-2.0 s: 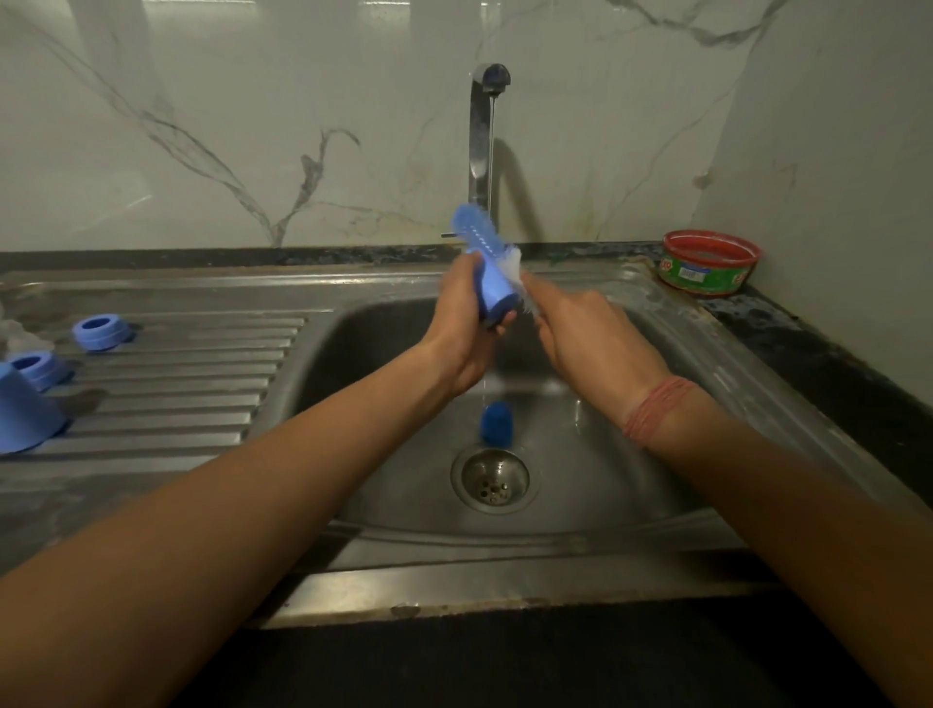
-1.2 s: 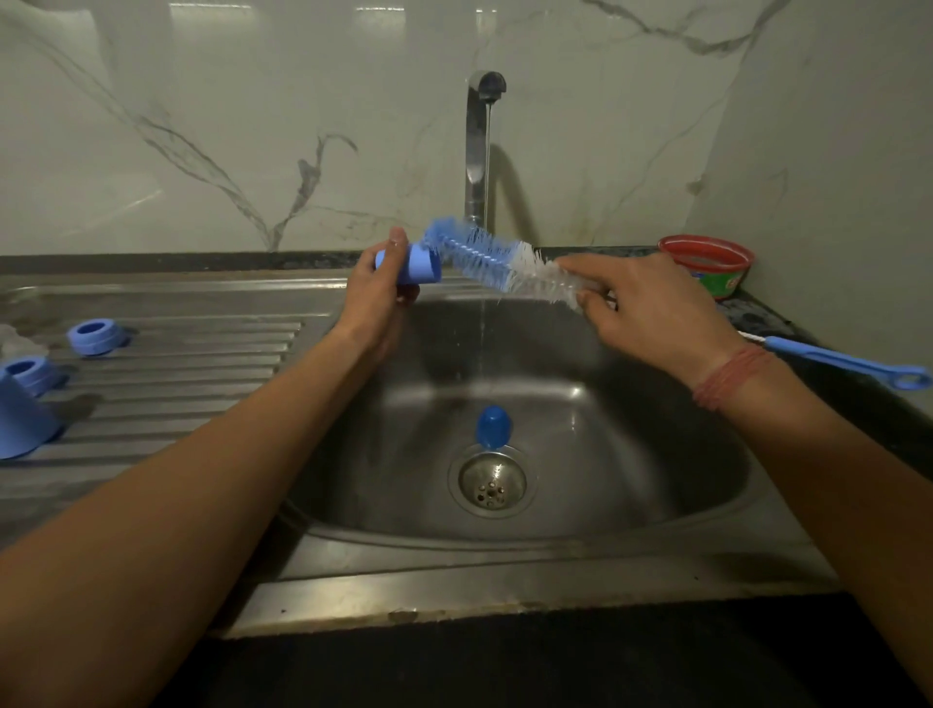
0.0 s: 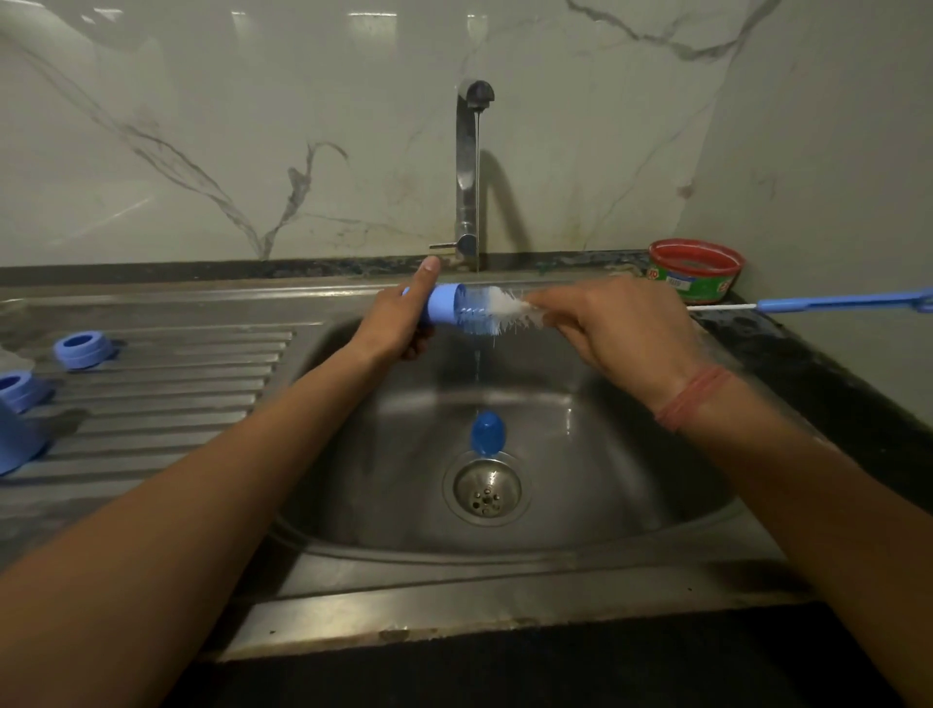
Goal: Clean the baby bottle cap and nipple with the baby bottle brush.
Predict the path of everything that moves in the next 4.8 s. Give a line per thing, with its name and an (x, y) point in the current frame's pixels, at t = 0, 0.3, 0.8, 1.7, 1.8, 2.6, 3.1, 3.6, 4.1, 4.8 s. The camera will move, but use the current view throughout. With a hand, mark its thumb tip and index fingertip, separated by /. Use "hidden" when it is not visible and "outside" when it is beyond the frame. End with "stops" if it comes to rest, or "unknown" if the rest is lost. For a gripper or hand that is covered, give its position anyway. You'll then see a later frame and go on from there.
blue and white bottle brush: (510, 308) (531, 329) (531, 326) (529, 314) (520, 304) (535, 331) (520, 292) (514, 275) (510, 285) (487, 292)
light blue bottle cap: (436, 304) (454, 292) (455, 298) (452, 308) (445, 301) (455, 308) (442, 290) (456, 266) (433, 262) (448, 297)
left hand: (435, 262)/(438, 307) (453, 291)/(461, 258) (456, 306)/(459, 275) (449, 277)/(454, 302) (443, 265)/(450, 303) (453, 332)/(457, 300) (453, 297)/(440, 272) (457, 258)/(468, 258) (450, 243)/(460, 257) (441, 244)/(466, 261)
right hand: (546, 312)/(524, 290) (560, 318)/(546, 325) (558, 320)/(551, 309) (553, 312)/(544, 288) (550, 305)/(537, 281) (557, 326)/(554, 308) (548, 312)/(542, 287) (543, 302)/(535, 270) (534, 313)/(523, 279) (512, 325)/(493, 283)

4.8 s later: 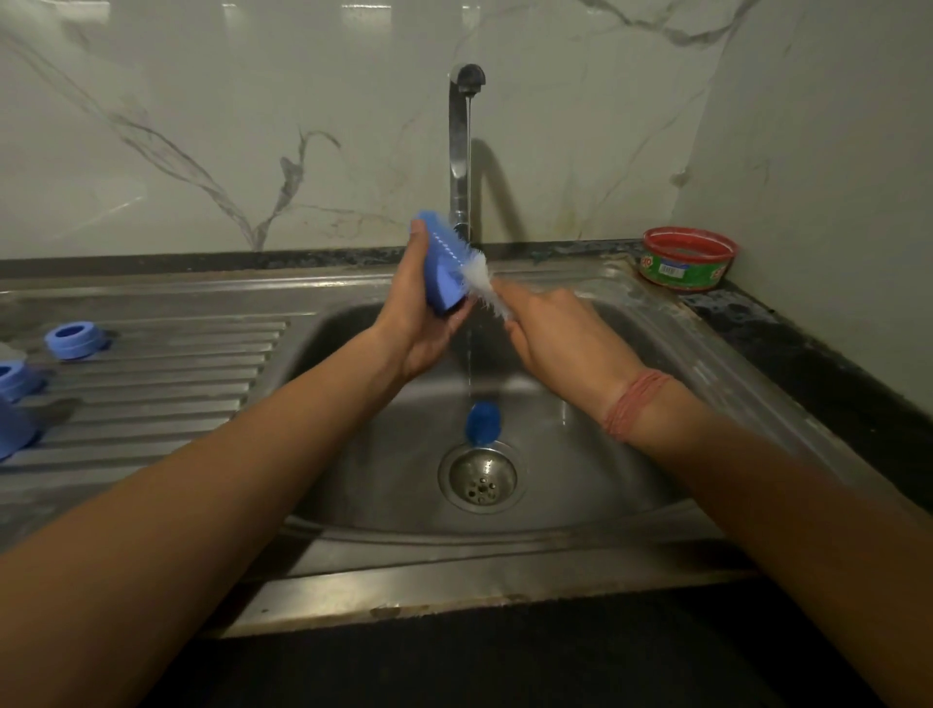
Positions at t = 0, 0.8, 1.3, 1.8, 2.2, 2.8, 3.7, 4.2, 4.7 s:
blue and white bottle brush: (480, 277) (494, 268) (472, 274) (504, 249) (553, 264) (556, 277) stops
light blue bottle cap: (442, 285) (485, 299) (420, 273) (495, 292) (457, 288) (451, 286) (454, 282) (456, 275) (470, 278)
left hand: (433, 230)/(460, 248) (476, 256)/(499, 271) (427, 235)/(450, 239) (505, 285)/(498, 276) (474, 291)/(457, 290) (440, 268)/(452, 285) (446, 267)/(456, 285) (437, 263)/(458, 285) (467, 273)/(459, 267)
right hand: (505, 310)/(486, 269) (512, 309)/(496, 264) (499, 307)/(477, 264) (528, 282)/(512, 248) (584, 289)/(567, 278) (580, 297)/(574, 286) (576, 304)/(572, 296) (576, 303)/(574, 298) (579, 300)/(574, 289)

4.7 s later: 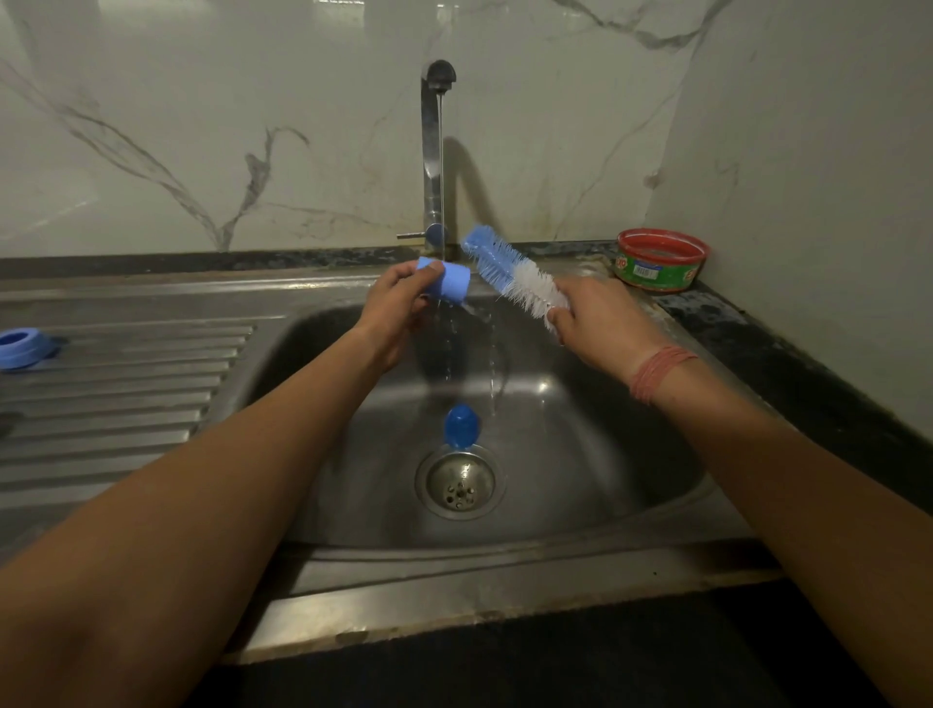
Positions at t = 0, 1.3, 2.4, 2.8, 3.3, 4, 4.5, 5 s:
blue and white bottle brush: (532, 286) (533, 284) (504, 302) (508, 310) (513, 307) (547, 292) (489, 367) (478, 377)
light blue bottle cap: (445, 280) (434, 279) (418, 278) (446, 272) (431, 274) (439, 288) (385, 372) (169, 337)
left hand: (441, 275)/(433, 268) (416, 263)/(431, 277) (411, 258)/(430, 276) (438, 261)/(447, 242) (421, 252)/(429, 261) (449, 277)/(434, 259) (369, 379)/(382, 351) (167, 340)/(166, 297)
right hand: (554, 302)/(549, 291) (558, 302)/(551, 289) (540, 309)/(520, 298) (540, 308)/(527, 315) (544, 306)/(529, 293) (575, 294)/(569, 286) (519, 366)/(511, 363) (508, 373)/(500, 366)

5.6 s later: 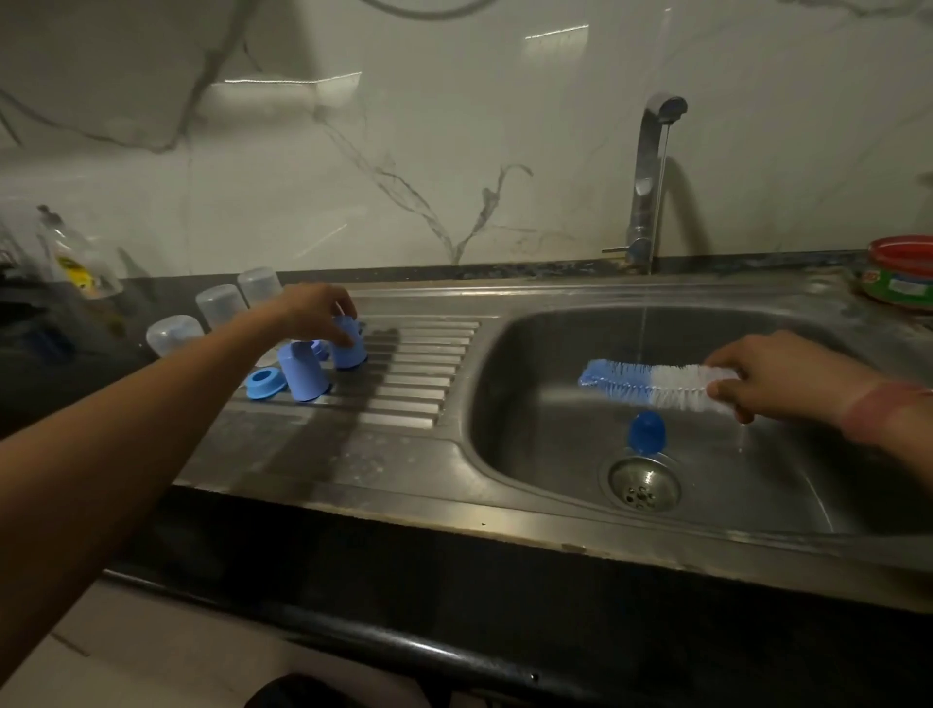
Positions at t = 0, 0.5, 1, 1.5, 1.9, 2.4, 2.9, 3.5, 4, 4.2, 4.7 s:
blue and white bottle brush: (675, 387) (664, 387) (738, 364) (733, 332) (701, 326) (704, 326) (716, 325) (709, 315) (725, 325) (735, 319) (744, 329)
dark blue translucent bottle cap: (647, 434) (647, 434) (651, 434) (616, 329) (625, 324) (632, 318) (643, 306) (632, 309) (639, 300) (628, 295) (629, 306)
left hand: (346, 344)/(349, 318) (498, 334)/(497, 315) (644, 442)/(666, 415) (611, 314)/(611, 321) (621, 295)/(633, 332) (634, 292)/(640, 315) (638, 292)/(647, 295) (633, 282)/(637, 306) (641, 305)/(645, 279) (631, 289)/(622, 277) (641, 299)/(630, 290)
right hand: (708, 384)/(699, 375) (695, 386)/(687, 383) (767, 368)/(764, 357) (772, 339)/(747, 333) (744, 325)/(708, 306) (747, 327)/(712, 303) (748, 329)/(724, 307) (756, 321)/(719, 298) (758, 327)/(744, 300) (771, 323)/(751, 302) (780, 330)/(762, 316)

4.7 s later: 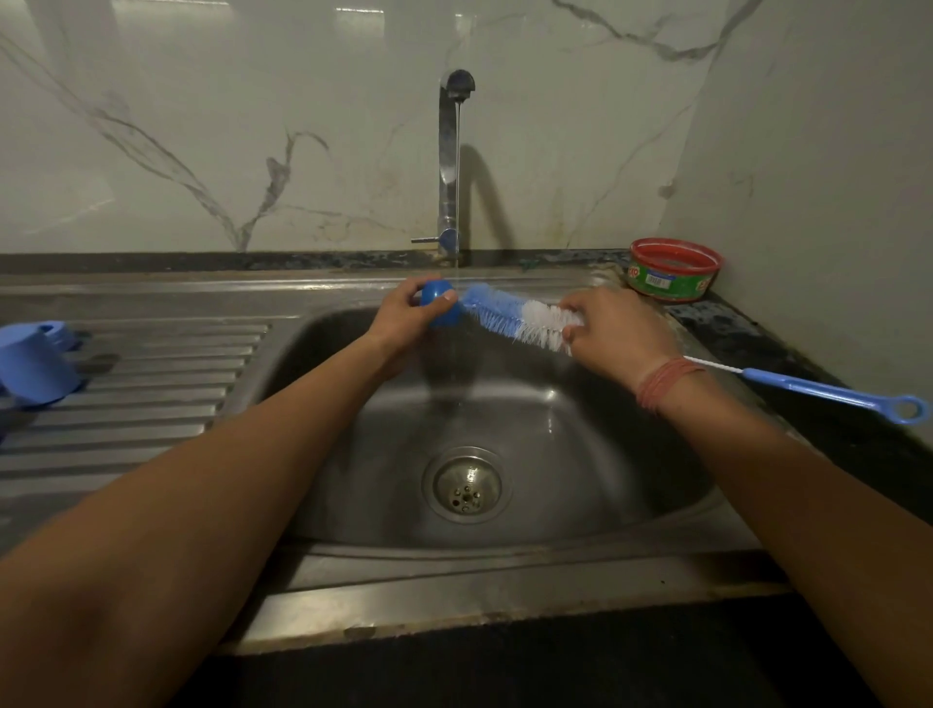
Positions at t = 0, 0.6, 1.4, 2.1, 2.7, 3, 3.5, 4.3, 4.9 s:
dark blue translucent bottle cap: (440, 302) (441, 299) (434, 292) (441, 288) (445, 291) (445, 291) (447, 308) (455, 294) (457, 292)
left hand: (451, 295)/(441, 284) (463, 297)/(442, 275) (434, 278)/(435, 273) (445, 286)/(441, 277) (441, 277)/(447, 283) (441, 277)/(445, 283) (446, 298)/(440, 294) (449, 276)/(465, 291) (455, 297)/(454, 271)
right hand: (571, 324)/(556, 311) (576, 325)/(564, 309) (580, 325)/(566, 308) (579, 325)/(564, 304) (579, 329)/(564, 312) (579, 330)/(564, 312) (580, 326)/(562, 307) (562, 318)/(542, 292) (569, 314)/(558, 297)

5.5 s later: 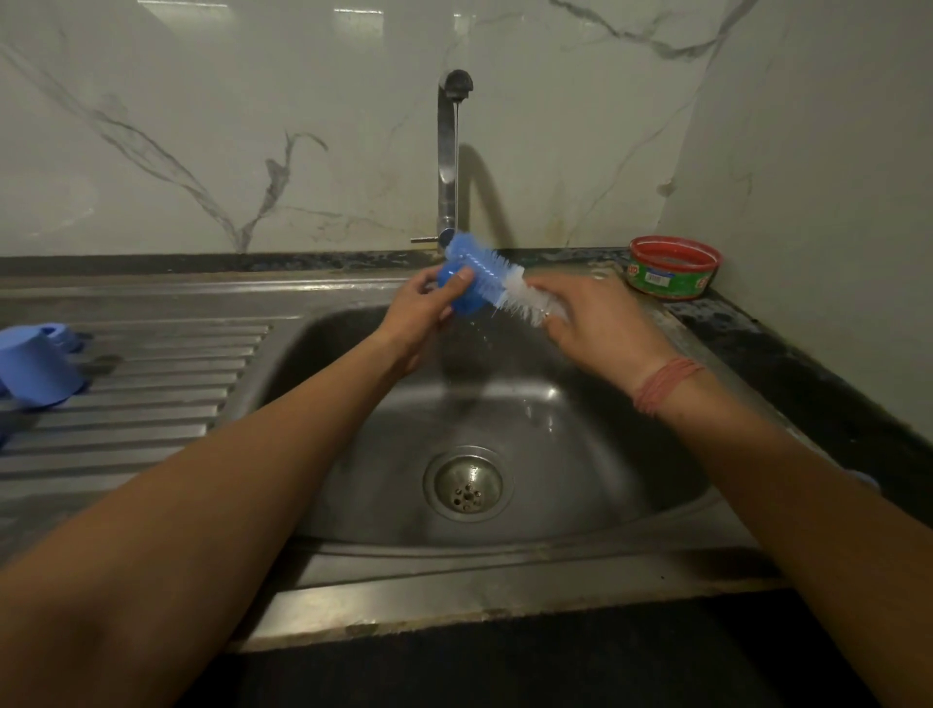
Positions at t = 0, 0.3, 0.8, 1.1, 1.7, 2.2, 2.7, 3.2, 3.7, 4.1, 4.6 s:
blue and white bottle brush: (520, 295) (527, 297) (532, 298) (510, 304) (505, 285) (507, 293) (503, 300) (505, 306) (501, 306) (526, 299) (513, 304)
dark blue translucent bottle cap: (461, 289) (482, 302) (490, 302) (446, 290) (476, 295) (445, 272) (439, 269) (445, 265) (435, 269) (482, 284) (415, 266)
left hand: (462, 275)/(455, 272) (481, 291)/(481, 292) (482, 279)/(482, 289) (444, 251)/(449, 269) (460, 268)/(471, 273) (461, 270)/(446, 261) (452, 263)/(430, 259) (454, 262)/(444, 250) (437, 259)/(426, 254) (485, 277)/(472, 260) (397, 234)/(409, 247)
right hand: (547, 313)/(522, 268) (547, 314)/(521, 278) (544, 313)/(523, 283) (527, 319)/(506, 286) (539, 317)/(506, 262) (531, 319)/(511, 270) (524, 324)/(502, 283) (528, 325)/(504, 290) (519, 329)/(495, 291) (542, 322)/(525, 286) (557, 315)/(515, 278)

